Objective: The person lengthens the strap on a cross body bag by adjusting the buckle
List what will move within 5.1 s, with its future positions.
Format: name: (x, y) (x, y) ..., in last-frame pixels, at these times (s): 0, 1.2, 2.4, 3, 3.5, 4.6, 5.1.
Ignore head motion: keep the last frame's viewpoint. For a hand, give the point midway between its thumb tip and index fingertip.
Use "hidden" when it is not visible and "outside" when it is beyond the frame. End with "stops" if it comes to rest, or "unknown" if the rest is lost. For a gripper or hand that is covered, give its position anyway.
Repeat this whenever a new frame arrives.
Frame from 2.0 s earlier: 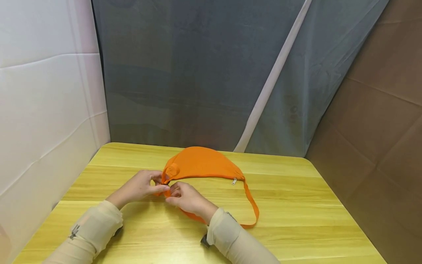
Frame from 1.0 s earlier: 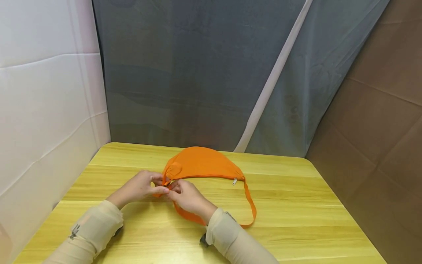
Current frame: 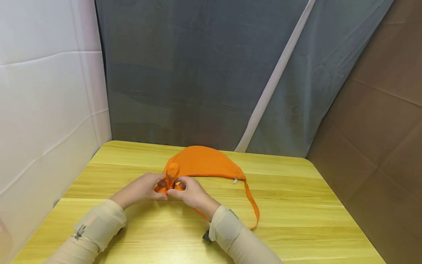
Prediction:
right hand: (160, 187) (162, 188) (166, 193) (168, 193) (170, 194) (173, 194) (173, 195)

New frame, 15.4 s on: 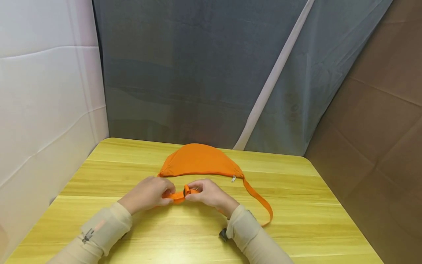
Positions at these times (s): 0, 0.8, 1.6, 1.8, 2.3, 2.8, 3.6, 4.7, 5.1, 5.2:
left hand: (164, 198) (157, 197) (181, 193) stops
right hand: (176, 193) (180, 191) (181, 190) (183, 187) (186, 188) (184, 187) (183, 189) (184, 190) stops

